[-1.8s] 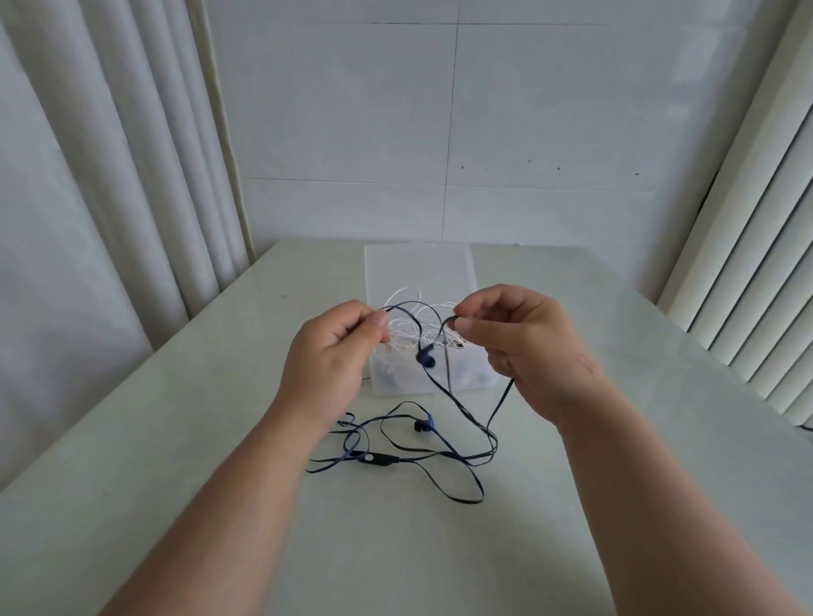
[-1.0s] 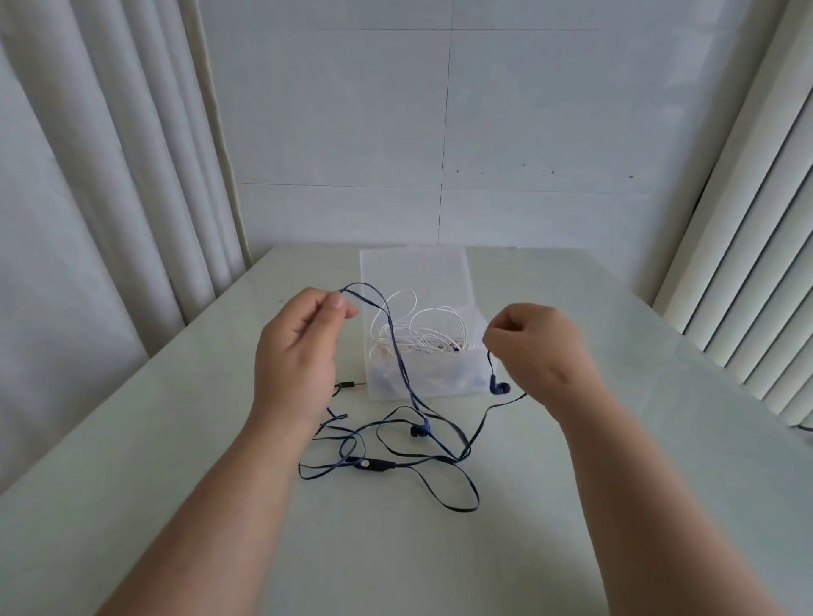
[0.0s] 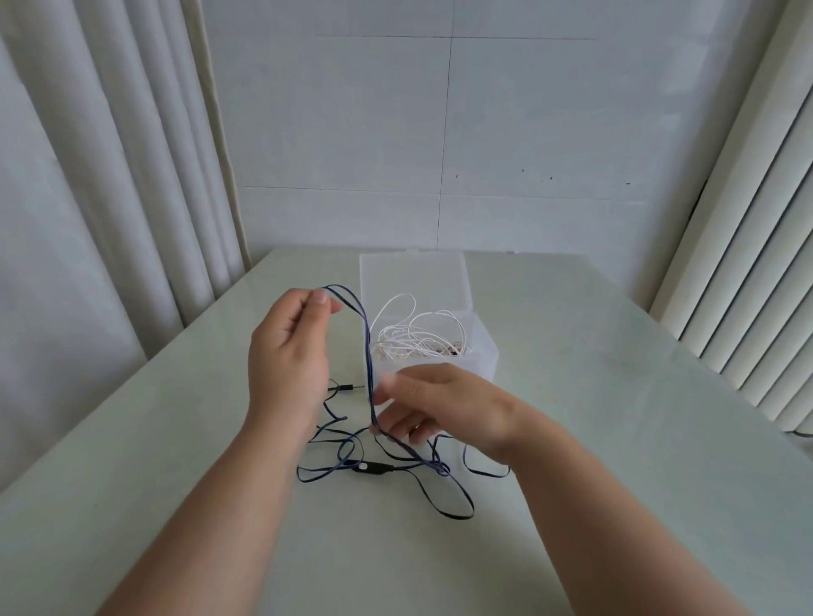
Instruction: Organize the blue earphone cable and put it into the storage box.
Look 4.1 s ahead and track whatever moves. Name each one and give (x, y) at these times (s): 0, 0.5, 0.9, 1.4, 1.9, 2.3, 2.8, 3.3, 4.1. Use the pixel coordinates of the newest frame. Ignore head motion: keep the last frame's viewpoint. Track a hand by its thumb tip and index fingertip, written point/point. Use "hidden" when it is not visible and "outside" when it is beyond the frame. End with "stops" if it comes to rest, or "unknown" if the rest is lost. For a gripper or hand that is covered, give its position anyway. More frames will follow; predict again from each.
blue earphone cable: (385, 429) (397, 404) (414, 404) (419, 403) (402, 364) (419, 357) (408, 360) (404, 368) (425, 379)
left hand: (317, 294)/(335, 310) (277, 298)/(300, 313) (298, 321)/(308, 313) (389, 322)/(388, 359) (275, 233)/(307, 253) (401, 194)/(434, 166) (361, 179)/(371, 139) (243, 272)/(247, 264) (280, 322)/(263, 341)
right hand: (377, 388)/(372, 406) (451, 328)/(471, 354) (484, 301)/(477, 313) (443, 320)/(445, 342) (478, 344)/(487, 361) (436, 343)/(425, 367) (404, 402)/(411, 401) (460, 324)/(459, 346) (492, 309)/(468, 322)

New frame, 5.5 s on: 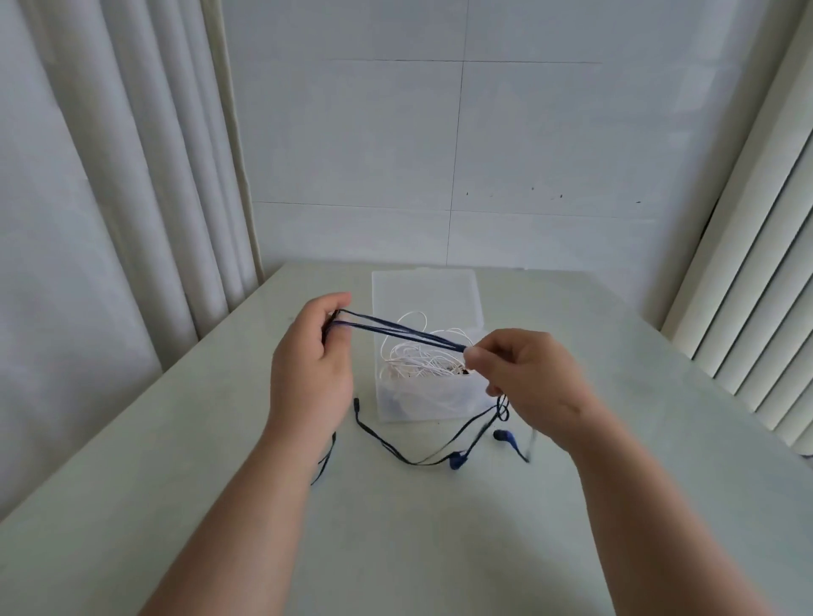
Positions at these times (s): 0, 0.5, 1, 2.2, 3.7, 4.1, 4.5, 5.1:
blue earphone cable: (419, 375) (415, 374) (418, 385) (406, 385) (473, 381) (453, 385) (454, 364) (442, 307)
left hand: (338, 325)/(356, 300) (370, 368)/(387, 345) (373, 314)/(382, 344) (335, 294)/(351, 296) (388, 372)/(388, 300) (489, 424)/(479, 374) (456, 388)/(458, 395) (428, 309)/(437, 314)
right hand: (468, 347)/(468, 366) (479, 320)/(468, 342) (465, 344)/(451, 357) (411, 373)/(408, 405) (483, 320)/(463, 318) (463, 342)/(428, 337) (488, 327)/(461, 313) (488, 308)/(477, 295)

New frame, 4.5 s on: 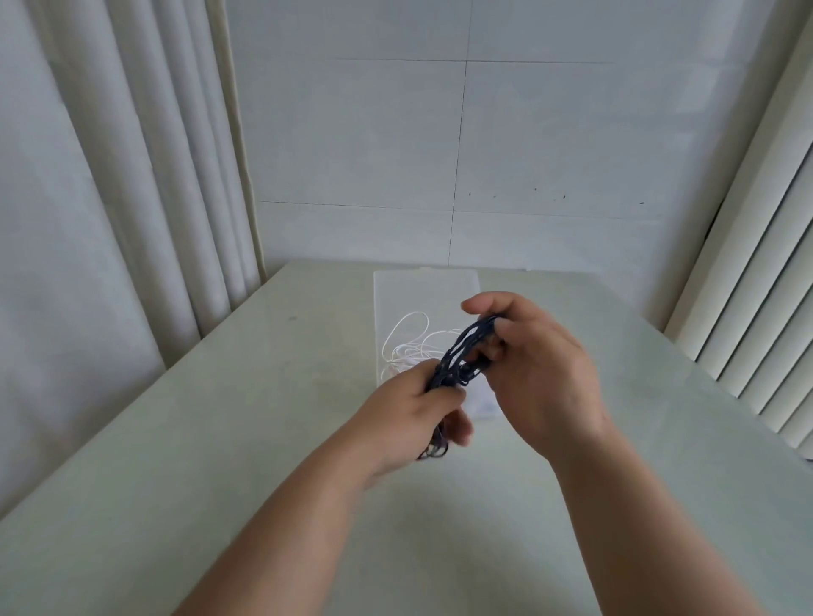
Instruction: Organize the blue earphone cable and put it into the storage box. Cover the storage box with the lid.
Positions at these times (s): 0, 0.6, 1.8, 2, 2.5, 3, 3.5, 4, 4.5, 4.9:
blue earphone cable: (457, 366) (445, 308) (445, 361) (441, 364) (435, 361) (424, 409) (424, 409) (424, 409) (424, 409) hidden
translucent hinged storage box lid: (426, 300) (426, 300) (426, 300) (426, 300) (426, 300) (426, 300) (424, 335) (427, 367) (423, 403) (423, 400)
left hand: (459, 390)/(461, 396) (430, 309)/(440, 315) (448, 366)/(446, 335) (417, 348)/(419, 352) (389, 340)/(411, 339) (391, 314)/(379, 315) (371, 357)/(378, 358) (361, 366)/(368, 349) (364, 381)/(366, 355) (399, 370)/(388, 361)
right hand: (491, 329)/(464, 314) (492, 309)/(480, 296) (479, 369)/(460, 375) (481, 373)/(469, 383) (463, 359)/(468, 355) (483, 344)/(480, 336) (490, 367)/(487, 347) (512, 345)/(470, 356) (490, 387)/(478, 360) (450, 386)/(470, 346)

